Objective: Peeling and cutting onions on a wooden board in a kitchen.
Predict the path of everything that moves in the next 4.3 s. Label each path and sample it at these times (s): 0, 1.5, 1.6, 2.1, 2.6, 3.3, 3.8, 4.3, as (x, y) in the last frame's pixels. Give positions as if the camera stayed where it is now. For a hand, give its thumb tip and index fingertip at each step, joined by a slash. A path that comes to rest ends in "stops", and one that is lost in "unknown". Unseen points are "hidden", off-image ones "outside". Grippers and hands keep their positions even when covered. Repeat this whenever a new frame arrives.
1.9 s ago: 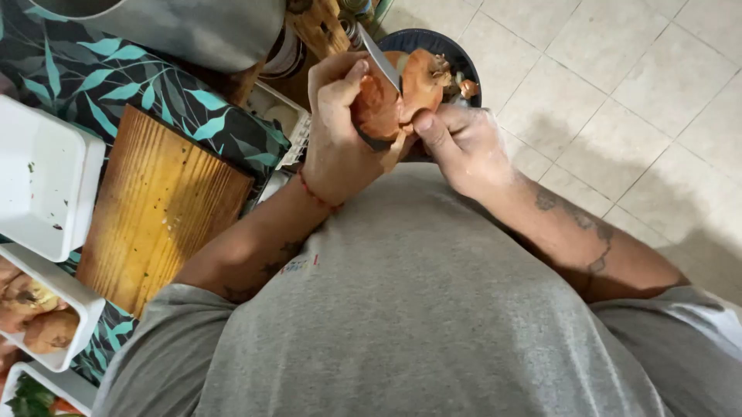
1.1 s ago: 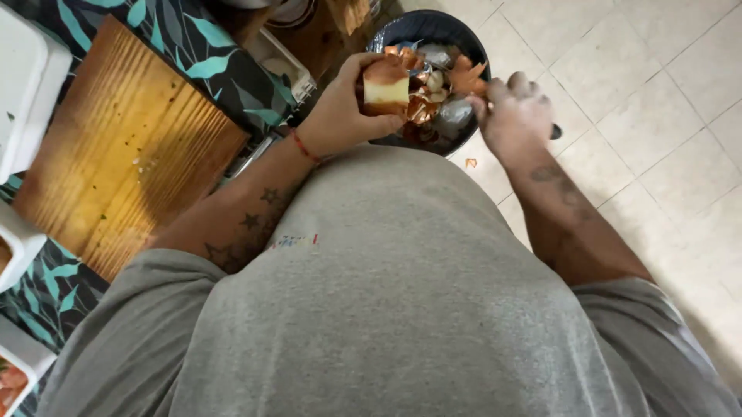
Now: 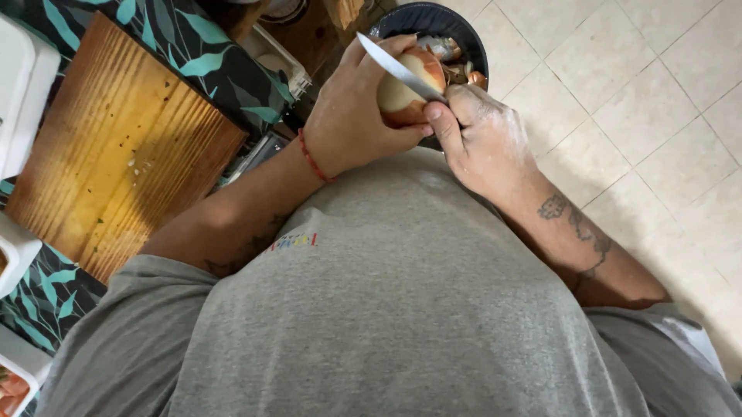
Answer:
onion: (409, 89) (450, 67) (461, 63) (482, 68) (501, 61) (469, 89) stops
black-handled knife: (424, 88) (494, 96) (505, 78) (518, 70) (520, 87) (510, 74) (511, 77) (502, 75)
left hand: (426, 131)/(410, 38) (427, 83)/(409, 87) (421, 77)/(417, 81) (410, 92)/(404, 95) (374, 80)/(377, 61) (439, 108)/(460, 59) (451, 137)/(435, 103) (450, 100)/(444, 85)
right hand: (431, 107)/(446, 115) (450, 87)/(489, 44) (472, 79)/(486, 44) (512, 69)/(493, 58) (561, 55)/(494, 62) (489, 91)/(481, 67) (499, 84)/(472, 68) (474, 107)/(466, 63)

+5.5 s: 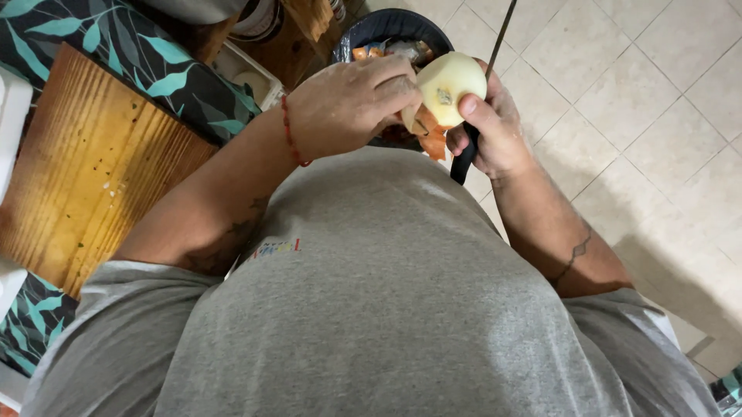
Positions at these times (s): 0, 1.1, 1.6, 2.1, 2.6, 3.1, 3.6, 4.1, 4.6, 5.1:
onion: (450, 88) (450, 84) (467, 79) (492, 73) (499, 68) (474, 75) (471, 72) (464, 72) (497, 67) (485, 70)
black-handled knife: (488, 74) (480, 77) (488, 102) (491, 114) (501, 103) (494, 101) (476, 116) (474, 120) (502, 103) (500, 102)
left hand: (411, 118)/(407, 111) (424, 120)/(431, 103) (414, 134)/(422, 128) (402, 163)/(403, 139) (386, 108)/(385, 98) (428, 98)/(423, 87) (452, 101)/(453, 91) (450, 111)/(443, 102) (424, 133)/(440, 125) (438, 111)/(440, 101)
right hand: (465, 99)/(449, 69) (456, 89)/(440, 82) (515, 52)/(462, 77) (549, 44)/(467, 75) (557, 54)/(473, 74) (509, 61)/(468, 72) (477, 65)/(471, 69) (476, 70)/(466, 68) (556, 43)/(468, 68) (534, 52)/(478, 64)

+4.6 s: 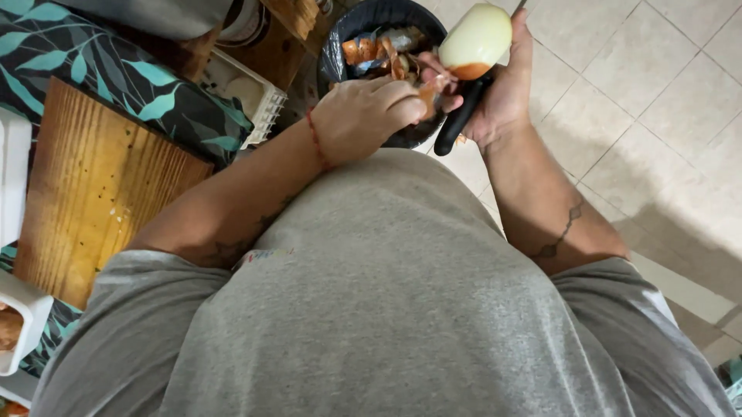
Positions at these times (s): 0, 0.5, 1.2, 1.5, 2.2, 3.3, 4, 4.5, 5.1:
onion: (475, 42) (463, 47) (449, 46) (448, 48) (447, 45) (455, 44) (456, 42) (463, 35) (466, 51)
black-handled knife: (483, 80) (482, 80) (466, 92) (466, 92) (470, 81) (475, 84) (477, 83) (480, 77) (495, 84)
left hand: (403, 120)/(418, 111) (417, 95)/(418, 84) (422, 84)/(424, 75) (421, 88)/(426, 80) (419, 91)/(419, 75) (427, 91)/(431, 80) (419, 85)/(427, 70) (423, 81)/(423, 69) (386, 65)/(385, 62)
right hand: (535, 10)/(446, 46) (512, 22)/(456, 41) (478, 29)/(447, 41) (484, 24)/(443, 44) (496, 15)/(441, 46) (505, 22)/(448, 43) (514, 17)/(447, 36) (527, 11)/(448, 41) (511, 46)/(477, 43)

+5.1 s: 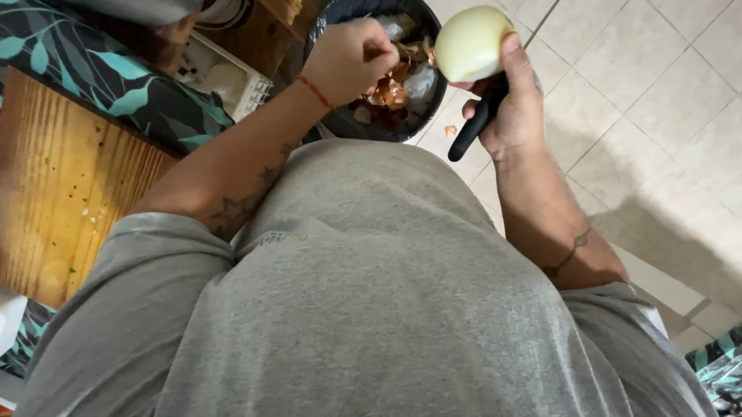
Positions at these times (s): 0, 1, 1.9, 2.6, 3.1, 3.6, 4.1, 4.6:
onion: (473, 44) (395, 75) (416, 88) (418, 88) (410, 71) (349, 69) (205, 118) (174, 91)
black-handled knife: (502, 79) (438, 56) (439, 60) (429, 78) (434, 70) (442, 73) (352, 84) (218, 102)
left hand: (390, 56)/(388, 53) (391, 84)/(401, 35) (418, 141)/(424, 39) (416, 136)/(415, 28) (427, 120)/(406, 22) (362, 104)/(350, 32) (215, 127)/(199, 99) (168, 118)/(151, 80)
right hand: (521, 40)/(484, 36) (447, 93)/(444, 103) (419, 137)/(453, 97) (439, 117)/(426, 112) (444, 100)/(418, 119) (457, 50)/(439, 105) (377, 119)/(377, 119) (246, 142)/(245, 116)

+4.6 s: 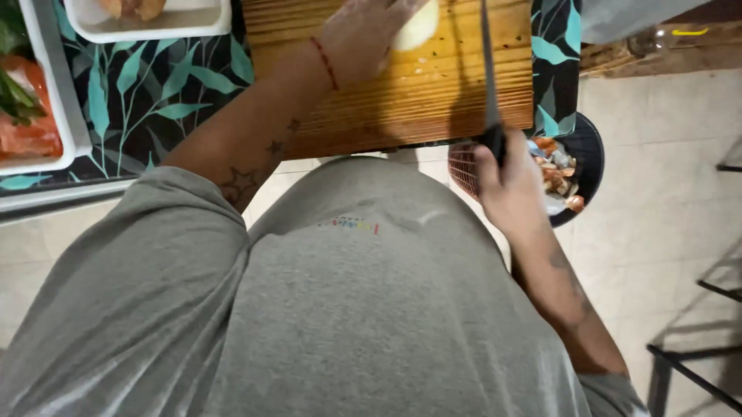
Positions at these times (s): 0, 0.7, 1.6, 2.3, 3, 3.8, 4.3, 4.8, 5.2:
onion: (415, 23) (443, 28) (437, 24) (395, 44) (410, 75) (439, 76) (446, 75) (443, 80) (435, 88)
black-handled knife: (492, 98) (460, 62) (449, 57) (474, 127) (456, 99) (477, 117) (455, 109) (456, 102) (451, 112)
left hand: (380, 35)/outside (436, 58)/(433, 3) (432, 47)/(424, 13) (406, 60)/(381, 40) (414, 103)/(412, 71) (424, 88)/(459, 24) (429, 90)/(458, 70) (428, 94)/(447, 76) (422, 94)/(441, 71)
right hand: (480, 149)/(499, 129) (450, 104)/(472, 97) (441, 95)/(463, 82) (481, 171)/(497, 158) (461, 146)/(478, 125) (487, 162)/(503, 150) (464, 134)/(481, 128) (463, 133)/(485, 124) (462, 139)/(478, 131)

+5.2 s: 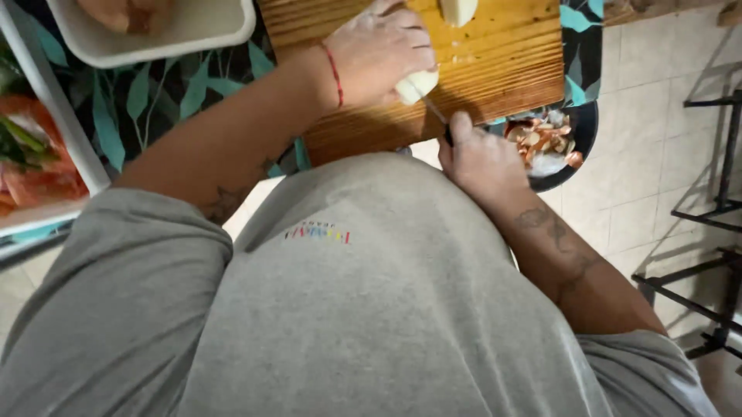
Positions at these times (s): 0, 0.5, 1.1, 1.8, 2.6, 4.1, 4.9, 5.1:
onion: (415, 81) (414, 79) (401, 87) (398, 89) (401, 87) (408, 94) (435, 63) (437, 59)
black-handled knife: (432, 108) (436, 95) (430, 101) (432, 96) (437, 89) (449, 121) (464, 89) (459, 86)
left hand: (400, 87)/(422, 63) (396, 97)/(426, 71) (384, 93)/(409, 68) (382, 96)/(416, 62) (387, 103)/(436, 57) (393, 109)/(425, 85) (434, 94)/(424, 42) (434, 93)/(426, 41)
right hand: (443, 140)/(461, 131) (443, 130)/(464, 123) (439, 138)/(460, 126) (442, 131)/(462, 123) (444, 124)/(466, 115) (459, 152)/(479, 147) (467, 142)/(491, 132) (459, 138)/(484, 130)

